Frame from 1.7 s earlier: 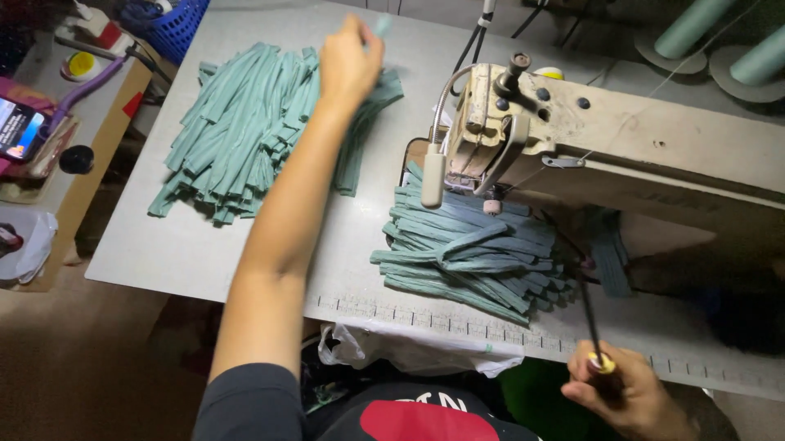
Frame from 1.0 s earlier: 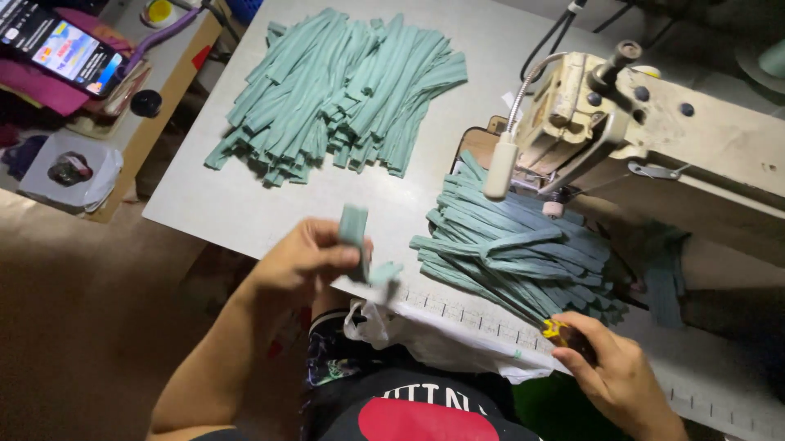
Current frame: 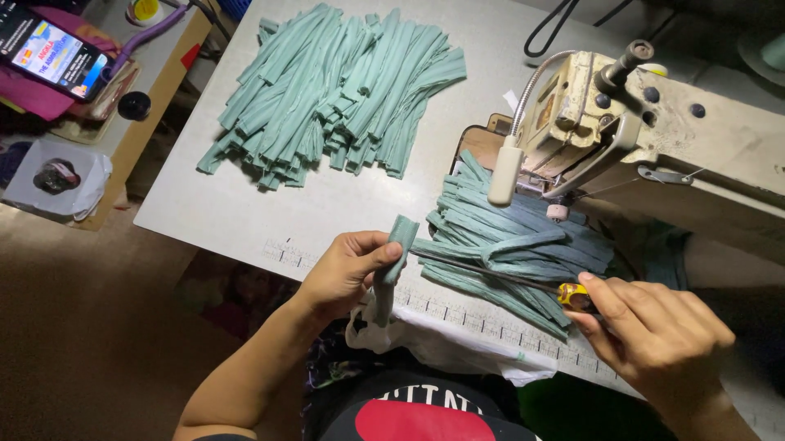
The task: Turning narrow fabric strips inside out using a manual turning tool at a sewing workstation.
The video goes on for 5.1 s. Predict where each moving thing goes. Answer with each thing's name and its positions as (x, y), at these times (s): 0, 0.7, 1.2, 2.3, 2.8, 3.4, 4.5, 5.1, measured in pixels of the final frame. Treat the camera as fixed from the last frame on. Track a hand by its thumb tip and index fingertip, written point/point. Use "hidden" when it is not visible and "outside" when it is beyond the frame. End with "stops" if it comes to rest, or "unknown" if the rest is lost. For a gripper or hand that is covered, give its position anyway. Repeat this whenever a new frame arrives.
screwdriver with black and yellow handle: (540, 285) (557, 293) (547, 308) (479, 308) (447, 305) (447, 286) (744, 400) (628, 293)
green fabric strip: (390, 267) (403, 280) (482, 290) (439, 249) (407, 247) (426, 245) (507, 370) (526, 251)
left hand: (400, 248)/(397, 265) (442, 282)/(457, 269) (472, 291)/(479, 279) (438, 244)/(470, 253) (390, 229)/(423, 239) (409, 249)/(446, 256) (426, 353)/(407, 364) (469, 204)/(469, 202)
right hand: (570, 307)/(586, 281) (586, 312)/(596, 282) (574, 325)/(581, 296) (495, 331)/(479, 326) (468, 324)/(448, 333) (466, 313)/(448, 324) (611, 392)/(659, 399) (581, 272)/(614, 287)

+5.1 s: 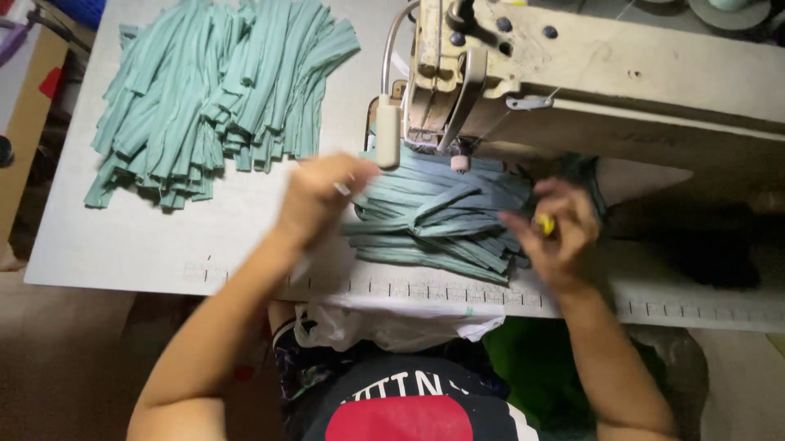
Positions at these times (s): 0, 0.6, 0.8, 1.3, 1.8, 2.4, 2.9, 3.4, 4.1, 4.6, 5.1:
screwdriver with black and yellow handle: (543, 223) (511, 241) (464, 277) (404, 289) (431, 291) (463, 252) (456, 238) (455, 244) (441, 264) (460, 263) (396, 277)
green fabric strip: hidden hidden hidden (251, 80) (299, 201) (312, 242) (312, 242) (311, 254) (335, 278) (381, 236) (319, 220)
left hand: (375, 172)/(373, 169) (308, 102)/(300, 104) (337, 57)/(331, 56) outside (317, 203)/(321, 188) (311, 244)/(319, 221) (314, 220)/(326, 229) (333, 242)/(339, 241) (371, 274)/(377, 266) (351, 246)/(357, 226) (286, 206)/(327, 212)
right hand: (499, 214)/(531, 221) (503, 237)/(526, 242) (467, 268)/(489, 267) (424, 317)/(431, 291) (451, 318)/(459, 298) (476, 269)/(489, 241) (476, 251)/(487, 220) (474, 253)/(484, 223) (460, 269)/(467, 242) (466, 286)/(473, 260) (411, 307)/(410, 286)

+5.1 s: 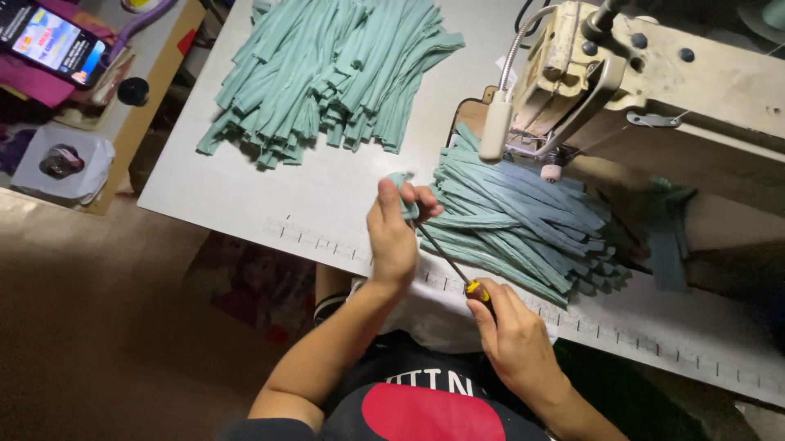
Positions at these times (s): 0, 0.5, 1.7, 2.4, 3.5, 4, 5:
screwdriver with black and yellow handle: (460, 273) (445, 264) (436, 251) (442, 257) (635, 309) (722, 380) (571, 262)
green fabric strip: (406, 202) (384, 162) (408, 214) (408, 217) (519, 324) (557, 347) hidden
bundle of narrow green fabric tubes: (521, 220) (521, 220) (521, 220) (521, 220) (521, 220) (521, 220) (533, 204)
left hand: (380, 183)/(414, 197) (393, 196)/(434, 202) (403, 221)/(438, 238) (377, 195)/(415, 190) (488, 324)/(464, 338) (489, 347)/(490, 350) (435, 211)/(454, 164)
right hand: (470, 305)/(472, 285) (456, 286)/(439, 290) (452, 279)/(449, 299) (448, 289)/(452, 270) (517, 330)/(566, 323) (604, 366)/(653, 368) (561, 268)/(598, 243)

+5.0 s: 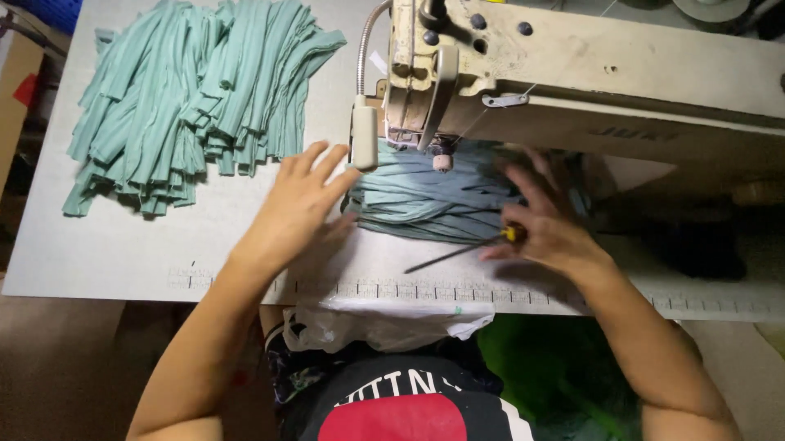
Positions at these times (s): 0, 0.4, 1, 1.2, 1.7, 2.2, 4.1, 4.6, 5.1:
screwdriver with black and yellow handle: (488, 243) (461, 318) (604, 235) hidden hidden hidden (612, 247) stops
bundle of narrow green fabric tubes: (439, 196) (434, 199) (458, 200) (455, 207) (447, 213) (464, 221) (475, 213) (482, 217) (490, 223)
left hand: (350, 223)/(355, 172) (334, 238)/(319, 176) (385, 253)/(393, 172) (384, 267)/(379, 164) (406, 275)/(403, 198) (412, 279)/(423, 213) (400, 204)/(413, 199) (419, 228)/(425, 226) (456, 258)/(451, 182)
right hand: (479, 251)/(508, 219) (470, 296)/(492, 293) (604, 258)/(622, 246) (557, 251)/(593, 209) (470, 265)/(446, 186) (472, 224)/(454, 185) unknown

